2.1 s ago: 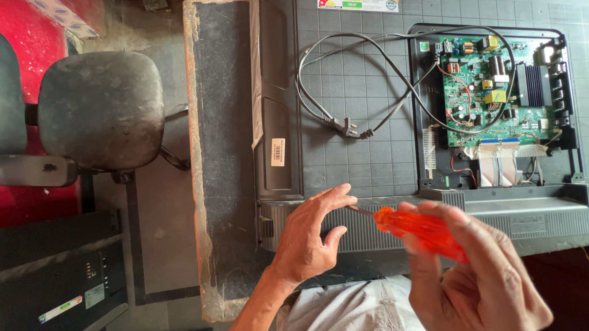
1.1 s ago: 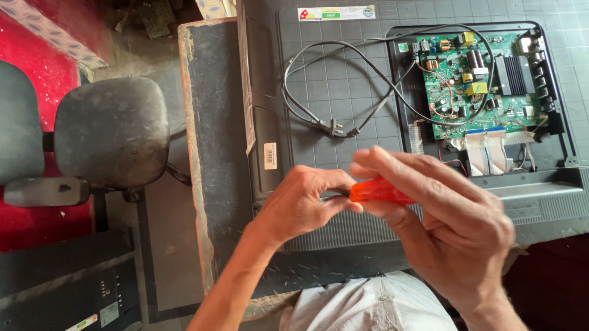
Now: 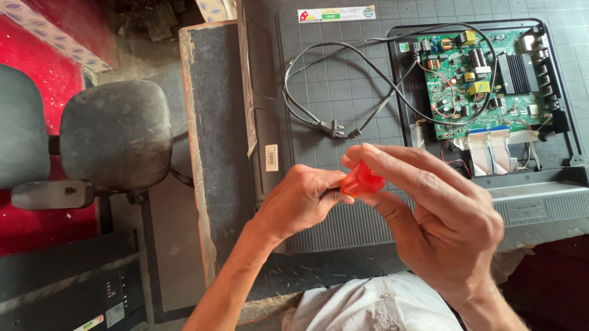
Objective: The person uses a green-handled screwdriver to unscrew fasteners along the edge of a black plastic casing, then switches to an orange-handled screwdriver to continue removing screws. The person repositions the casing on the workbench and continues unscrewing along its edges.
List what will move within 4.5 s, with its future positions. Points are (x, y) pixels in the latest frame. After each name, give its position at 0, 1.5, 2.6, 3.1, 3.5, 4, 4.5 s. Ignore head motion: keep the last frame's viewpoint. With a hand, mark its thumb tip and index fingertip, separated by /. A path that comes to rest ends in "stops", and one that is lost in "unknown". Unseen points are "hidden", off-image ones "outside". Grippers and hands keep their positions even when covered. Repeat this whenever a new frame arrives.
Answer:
orange-handled screwdriver: (359, 182) outside outside stops
long ribbed black plastic casing cover: (520, 208) (520, 208) (520, 208) (520, 208) (520, 208) (566, 159) (547, 169)
left hand: (348, 197)/(355, 182) outside (444, 211)/(418, 170) (395, 205)/(391, 204) (401, 231)/(401, 179) (373, 228)/(374, 186) (366, 215)/(372, 182)
right hand: (360, 193)/(367, 146) outside outside (577, 176)/(561, 141) (572, 178)/(573, 132) (584, 160)/(564, 134) (565, 181)/(560, 121)

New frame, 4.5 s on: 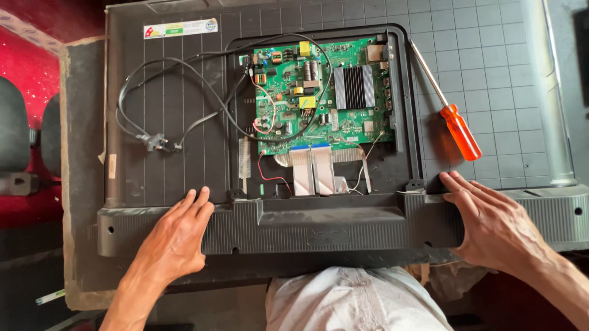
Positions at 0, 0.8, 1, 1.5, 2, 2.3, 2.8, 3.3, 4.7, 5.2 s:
long ribbed black plastic casing cover: (327, 230) (326, 214) (329, 203) (332, 199) (330, 202) (336, 200) (325, 208) (322, 216) (325, 214) (341, 193)
left hand: (193, 236)/(206, 204) (192, 221)/(207, 189) (207, 223)/(217, 173) (198, 198)/(213, 166) (195, 192)/(206, 173) (161, 219)/(176, 160) (138, 202)/(152, 169) (134, 203)/(146, 181) (135, 208)/(152, 170) (214, 198)/(227, 167)
right hand: (448, 244)/(451, 174) (445, 229)/(440, 157) (435, 223)/(439, 159) (457, 217)/(457, 174) (450, 225)/(452, 167) (401, 236)/(424, 157) (212, 217)/(198, 166) (214, 218)/(197, 168) (224, 232)/(200, 161) (311, 223)/(308, 168)

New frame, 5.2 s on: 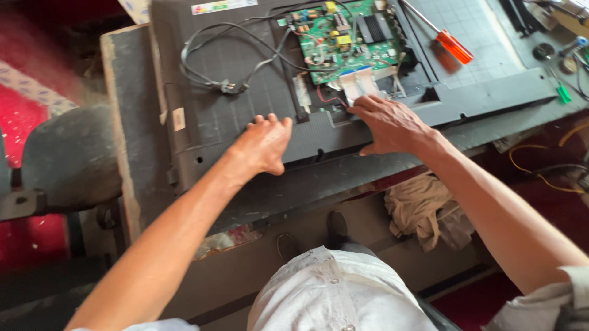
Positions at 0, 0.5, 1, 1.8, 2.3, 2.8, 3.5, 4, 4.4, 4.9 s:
long ribbed black plastic casing cover: (377, 124) (377, 123) (375, 122) (381, 128) (378, 127) (382, 129) (361, 134) (376, 134) (401, 129) (449, 127)
left hand: (271, 162)/(277, 131) (277, 167)/(282, 122) (274, 154)/(280, 134) (275, 157)/(282, 136) (275, 163)/(280, 140) (272, 159)/(278, 142) (458, 123)/(459, 79) (464, 111)/(467, 80) (465, 113)/(468, 77) (472, 107)/(468, 75)
right hand: (364, 155)/(350, 108) (418, 142)/(403, 91) (436, 134)/(426, 75) (482, 111)/(453, 77) (463, 125)/(448, 75) (477, 110)/(465, 92) (513, 102)/(501, 65) (512, 91)/(503, 70) (504, 106)/(494, 56) (495, 99)/(487, 59)

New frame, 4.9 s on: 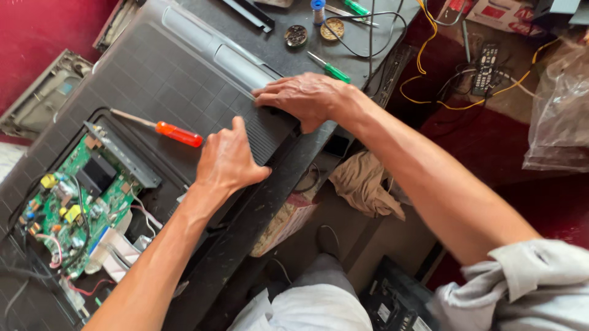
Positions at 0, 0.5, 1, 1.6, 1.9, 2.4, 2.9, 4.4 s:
small green-handled screwdriver: (331, 70) (331, 70) (331, 70) (331, 70) (347, 46) (352, 108) (311, 177) (316, 175)
long ribbed black plastic casing cover: (147, 299) (192, 259) (196, 252) (261, 142) (261, 142) (179, 225) (216, 229) (223, 214)
left hand: (263, 168)/(236, 137) (280, 161)/(238, 129) (277, 156)/(235, 127) (279, 169)/(239, 121) (273, 179)/(236, 131) (272, 158)/(237, 122) (275, 156)/(238, 124) (283, 148)/(250, 111)
right hand: (305, 127)/(253, 99) (356, 174)/(362, 166) (332, 185)/(335, 178) (294, 116)/(295, 106) (345, 47)/(348, 37) (348, 108)/(355, 99) (301, 177)/(310, 163) (306, 159)/(307, 159)

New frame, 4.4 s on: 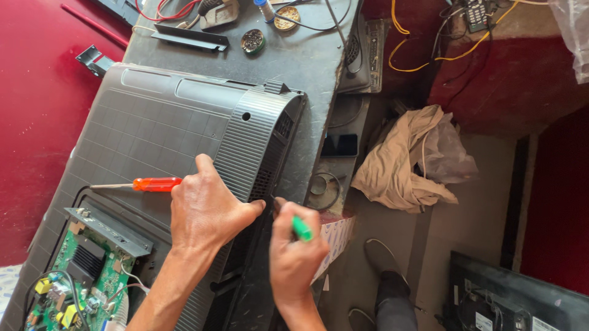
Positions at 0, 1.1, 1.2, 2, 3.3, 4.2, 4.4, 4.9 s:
small green-handled screwdriver: (297, 224) (302, 209) (305, 208) (317, 188) (320, 161) (334, 149) (299, 155) (332, 159)
long ribbed black plastic casing cover: (195, 313) (210, 286) (211, 286) (217, 243) (232, 224) (216, 253) (222, 252) (215, 275)
left hand: (259, 201)/(211, 175) (274, 170)/(226, 150) (275, 169)/(228, 149) (284, 144)/(231, 115) (285, 158)/(233, 134) (278, 166)/(234, 138) (277, 162)/(234, 138) (281, 171)/(237, 146)
right hand: (284, 208)/(287, 206) (294, 196)/(293, 184) (298, 192)/(295, 182) (311, 172)/(304, 164) (305, 141)/(307, 137) (320, 132)/(314, 134) (288, 138)/(294, 135) (313, 140)/(309, 142)

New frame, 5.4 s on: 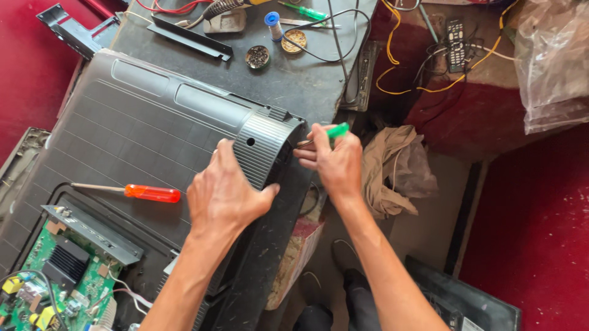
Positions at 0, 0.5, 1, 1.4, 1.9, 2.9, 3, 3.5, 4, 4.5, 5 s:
small green-handled screwdriver: (331, 133) (316, 186) (312, 168) (335, 160) (332, 149) (298, 218) (310, 216) (319, 198) (309, 231) (295, 235) (309, 226)
long ribbed black plastic casing cover: (198, 308) (197, 319) (192, 328) (192, 326) outside outside outside outside outside outside outside
left hand: (274, 189)/(227, 146) (271, 197)/(221, 154) (267, 196)/(226, 164) (270, 204)/(225, 151) (262, 207)/(223, 175) (265, 201)/(222, 172) (265, 202)/(223, 175) (264, 206)/(221, 176) (260, 213)/(215, 180) (258, 211)/(215, 184) (251, 212)/(215, 187)
right hand: (315, 124)/(309, 136) (301, 173)/(299, 170) (295, 159)/(296, 162) (322, 148)/(313, 156) (322, 140)/(312, 149) (285, 204)/(286, 197) (294, 202)/(289, 196) (308, 188)/(296, 191) (300, 222)/(288, 218) (279, 222)/(276, 216) (300, 215)/(287, 218)

